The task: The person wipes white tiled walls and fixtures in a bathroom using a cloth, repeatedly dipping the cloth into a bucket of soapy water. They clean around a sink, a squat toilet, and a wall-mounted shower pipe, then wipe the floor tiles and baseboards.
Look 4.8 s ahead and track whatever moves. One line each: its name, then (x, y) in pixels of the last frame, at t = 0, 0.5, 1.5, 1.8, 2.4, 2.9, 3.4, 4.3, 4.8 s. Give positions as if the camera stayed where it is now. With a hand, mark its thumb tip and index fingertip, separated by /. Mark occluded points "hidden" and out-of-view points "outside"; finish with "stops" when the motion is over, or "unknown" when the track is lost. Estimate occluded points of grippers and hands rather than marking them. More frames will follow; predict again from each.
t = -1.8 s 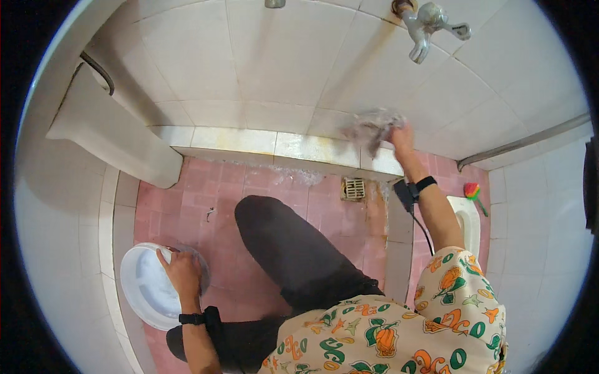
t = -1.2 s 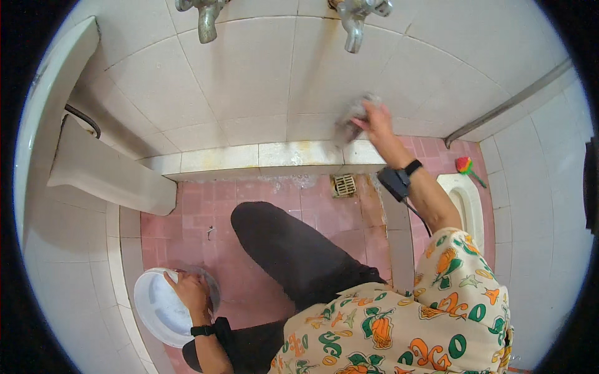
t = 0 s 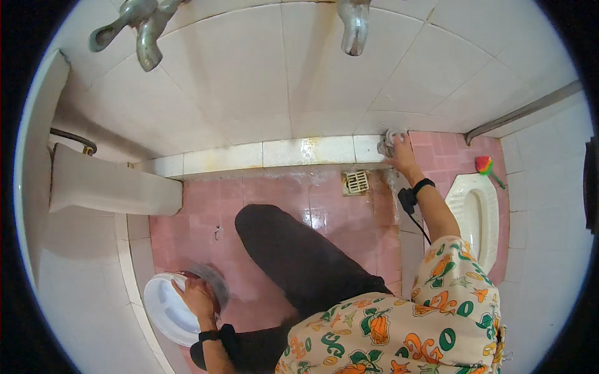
grey cleaning cloth: (389, 143) (349, 150) (377, 140) (389, 137) (305, 154) (391, 136) (378, 141) (340, 137) (236, 156)
left hand: (207, 280)/(204, 280) (208, 278)/(206, 279) (207, 283)/(206, 282) (208, 283)/(206, 281) (212, 277)/(210, 277) (210, 278)/(210, 278) (212, 276)/(212, 278) (221, 306)/(194, 296) (210, 310)/(188, 311)
right hand: (386, 155)/(394, 134) (352, 159)/(351, 142) (384, 149)/(378, 135) (397, 149)/(398, 136) (316, 164)/(309, 149) (401, 143)/(399, 129) (380, 153)/(377, 140) (353, 138)/(343, 130) (257, 151)/(244, 149)

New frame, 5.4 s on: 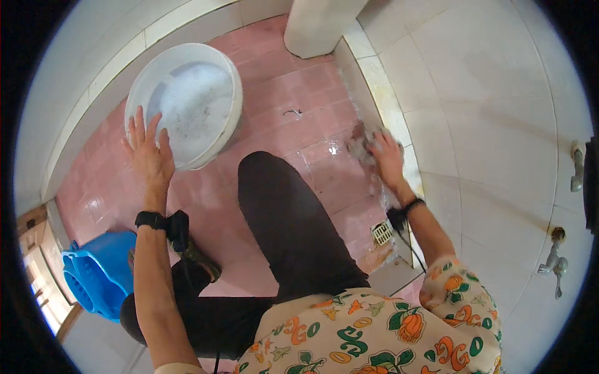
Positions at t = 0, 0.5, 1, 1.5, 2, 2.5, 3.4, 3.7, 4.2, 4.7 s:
grey cleaning cloth: (365, 146) (363, 69) (369, 112) (364, 74) (391, 189) (391, 244) (392, 275) (392, 276) (384, 266) (392, 262)
square drain grate: (382, 232) (382, 232) (382, 232) (382, 232) (382, 232) (380, 249) (387, 250) stops
left hand: (162, 129)/(158, 110) (158, 133)/(151, 112) (164, 139)/(156, 122) (155, 137)/(152, 125) (160, 134)/(155, 125) (149, 126)/(147, 117) (145, 118)/(145, 112) (146, 119)/(145, 114) (147, 117)/(146, 113) (153, 118)/(153, 114)
right hand: (377, 154)/(373, 145) (368, 67)/(368, 60) (382, 111)/(382, 106) (368, 81)/(370, 74) (395, 200)/(396, 186) (396, 239)/(396, 233) (392, 287)/(393, 282) (399, 294)/(402, 292) (387, 277)/(388, 268) (402, 278)/(404, 267)

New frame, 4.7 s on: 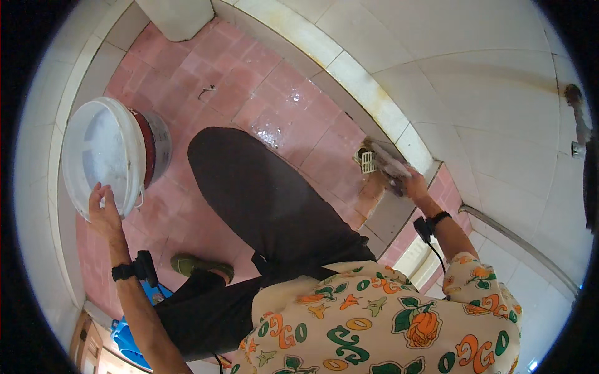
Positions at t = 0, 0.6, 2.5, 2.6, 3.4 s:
grey cleaning cloth: (390, 165) (415, 155) (296, 32) (301, 35) (318, 49)
white plastic bucket: (111, 159) (111, 159) (111, 159) (111, 159) (104, 194)
left hand: (108, 189)/(106, 185) (109, 188)/(108, 186) (112, 193)/(94, 204) (113, 196)/(97, 207) (88, 228)/(79, 223)
right hand: (408, 177)/(405, 165) (433, 163)/(433, 161) (316, 45)/(315, 35) (321, 51)/(319, 40) (333, 63)/(333, 40)

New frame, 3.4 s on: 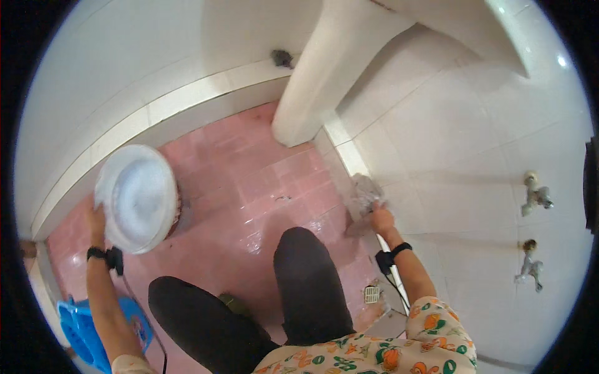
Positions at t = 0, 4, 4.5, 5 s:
grey cleaning cloth: (365, 199) (402, 96) (362, 130) (359, 137)
white plastic bucket: (139, 198) hidden hidden (122, 209)
right hand: (372, 214)/(378, 196) (402, 67)/(407, 52) (367, 124)/(365, 113) (361, 147)/(357, 135)

